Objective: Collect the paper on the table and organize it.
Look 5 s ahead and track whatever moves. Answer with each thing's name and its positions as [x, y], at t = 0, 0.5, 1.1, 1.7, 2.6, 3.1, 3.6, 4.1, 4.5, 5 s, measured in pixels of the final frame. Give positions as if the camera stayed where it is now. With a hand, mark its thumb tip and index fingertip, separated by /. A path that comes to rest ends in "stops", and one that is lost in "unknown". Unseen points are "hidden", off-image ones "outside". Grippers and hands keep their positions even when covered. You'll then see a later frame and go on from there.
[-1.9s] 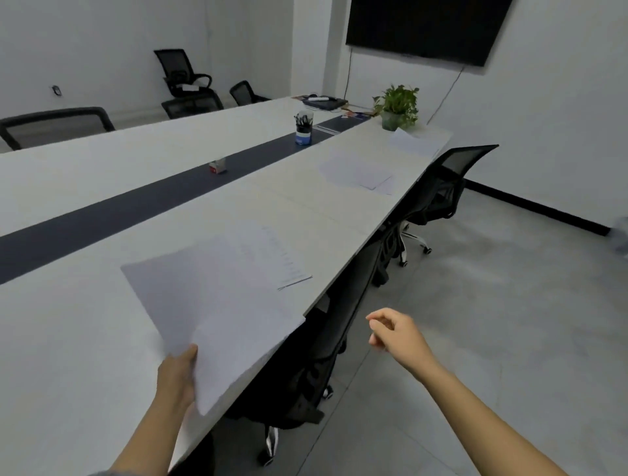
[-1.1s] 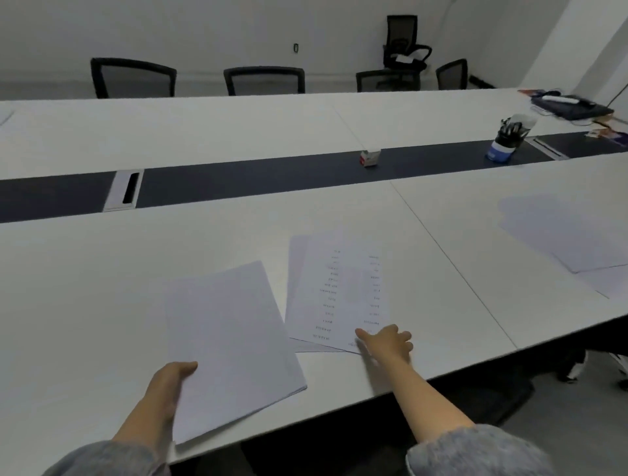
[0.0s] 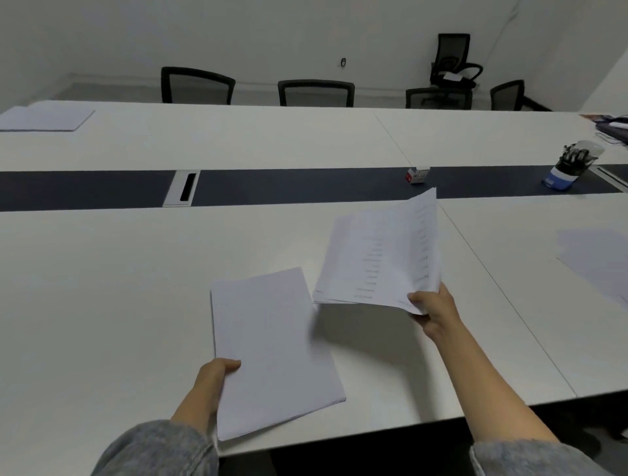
stack of white paper: [274, 351] [265, 360] [315, 312] [311, 299] [385, 311] outside outside outside outside [575, 309]
sheets with two columns of handwriting: [381, 257] [271, 350] [315, 307] [310, 302] [388, 316] outside outside outside outside [591, 308]
left hand: [242, 370]/[243, 372] [248, 359]/[241, 364] [269, 311]/[272, 292] [270, 302]/[272, 274] [347, 305]/[350, 290] [590, 388]/[607, 383] outside outside outside [576, 320]/[547, 318]
right hand: [408, 298]/[415, 274] [322, 378]/[328, 361] [347, 292]/[342, 287] [359, 307]/[350, 284] [428, 330]/[423, 321] outside outside outside outside outside

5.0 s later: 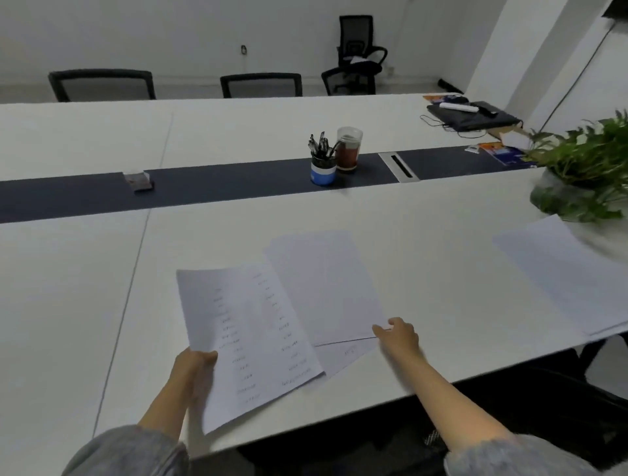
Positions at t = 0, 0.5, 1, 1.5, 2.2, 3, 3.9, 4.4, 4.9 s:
stack of white paper: [245, 339] [246, 338] [249, 340] [246, 346] [250, 349] [246, 364] [260, 285] [250, 290] [242, 301]
blank white sheets: [324, 287] [324, 287] [318, 289] [306, 241] [239, 341] [225, 357] hidden hidden hidden
sheet with one column of handwriting: [341, 357] [341, 357] [341, 357] [341, 357] [327, 300] [287, 271] [263, 290] [254, 298] [244, 306]
left hand: [218, 358]/[209, 353] [217, 357]/[209, 352] [217, 361]/[213, 353] [214, 351]/[216, 352] [221, 354]/[212, 349] [184, 325]/[201, 336] [221, 310]/[223, 302] [220, 286]/[206, 285] [197, 313]/[179, 249]
right hand: [374, 326]/[388, 323] [356, 335]/[368, 330] [368, 322]/[361, 311] [357, 292]/[356, 272] [360, 329]/[381, 317] [324, 311]/[324, 300] [308, 272]/[302, 256] [306, 273]/[308, 285] [288, 286]/[285, 265]

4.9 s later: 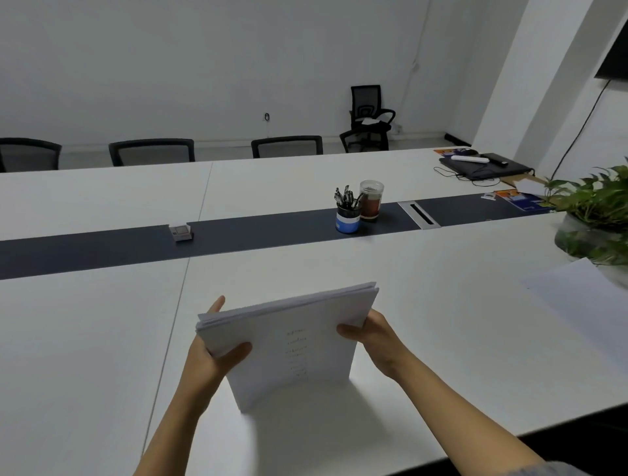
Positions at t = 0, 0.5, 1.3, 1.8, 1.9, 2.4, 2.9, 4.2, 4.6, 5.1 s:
stack of white paper: [292, 343] [310, 334] outside outside outside outside outside [627, 334] outside outside
sheet with one column of handwriting: [294, 348] [277, 349] hidden hidden hidden hidden hidden outside outside outside
blank white sheets: [584, 302] [584, 302] [584, 302] [584, 302] [584, 302] [584, 302] [584, 302] [601, 332] [614, 345] outside
left hand: [260, 353]/[234, 294] [275, 323]/[277, 309] outside outside outside outside outside [610, 342]/[574, 348] outside outside
right hand: [335, 329]/[329, 309] [349, 325]/[348, 314] outside outside outside outside outside outside outside outside

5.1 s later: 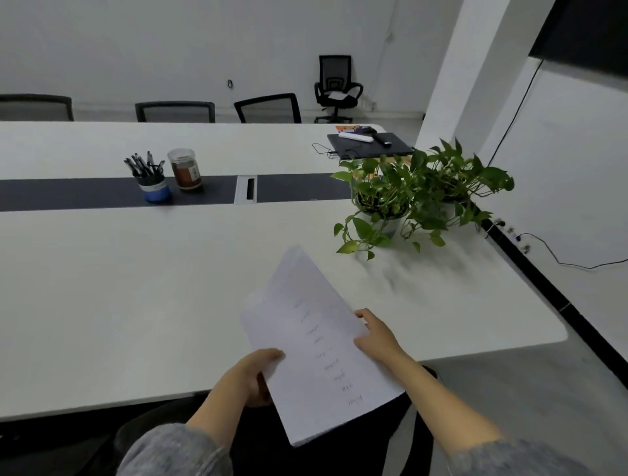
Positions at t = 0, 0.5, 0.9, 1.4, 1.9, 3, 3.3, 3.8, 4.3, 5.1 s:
stack of white paper: [319, 353] [304, 280] [295, 289] [298, 290] [232, 264] hidden hidden hidden hidden hidden
sheet with one column of handwriting: [322, 353] [304, 283] [297, 292] [298, 292] [235, 267] hidden hidden hidden hidden hidden
left hand: [289, 357]/[289, 368] [268, 295]/[268, 285] [251, 288]/[248, 269] [266, 289]/[257, 266] [167, 266]/[172, 260] unknown
right hand: [358, 339]/[349, 321] [338, 291]/[343, 272] [334, 290]/[334, 272] [327, 295]/[330, 281] [288, 266]/[285, 259] outside outside unknown

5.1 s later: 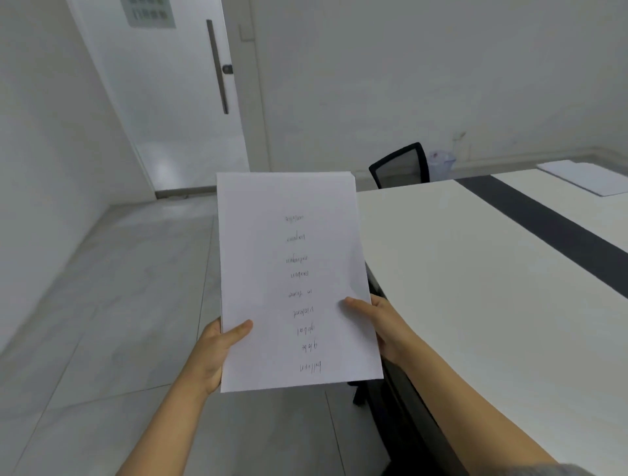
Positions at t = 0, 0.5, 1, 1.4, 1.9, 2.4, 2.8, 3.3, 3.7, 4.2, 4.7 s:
stack of white paper: [294, 282] [251, 198] [280, 164] [311, 134] [320, 119] [348, 118] [392, 109] [452, 115] [491, 121] [549, 135] [575, 165]
sheet with one column of handwriting: [294, 282] [251, 198] [280, 164] [311, 134] [320, 119] [348, 118] [392, 109] [452, 115] [491, 121] [549, 135] [575, 165]
left hand: [251, 321]/[257, 312] [224, 224]/[228, 218] [258, 180]/[261, 176] [293, 146]/[295, 145] [304, 130]/[307, 128] [333, 125]/[336, 125] [375, 115]/[378, 115] [429, 122]/[431, 124] [470, 126]/[472, 127] [532, 135]/[535, 137] [573, 160]/[570, 158]
right hand: [342, 299]/[333, 298] [281, 210]/[276, 211] [299, 175]/[295, 174] [326, 144]/[324, 143] [330, 129]/[327, 128] [354, 128]/[351, 126] [396, 118]/[395, 118] [449, 123]/[448, 122] [482, 127]/[483, 125] [534, 141]/[536, 142] [558, 168]/[559, 175]

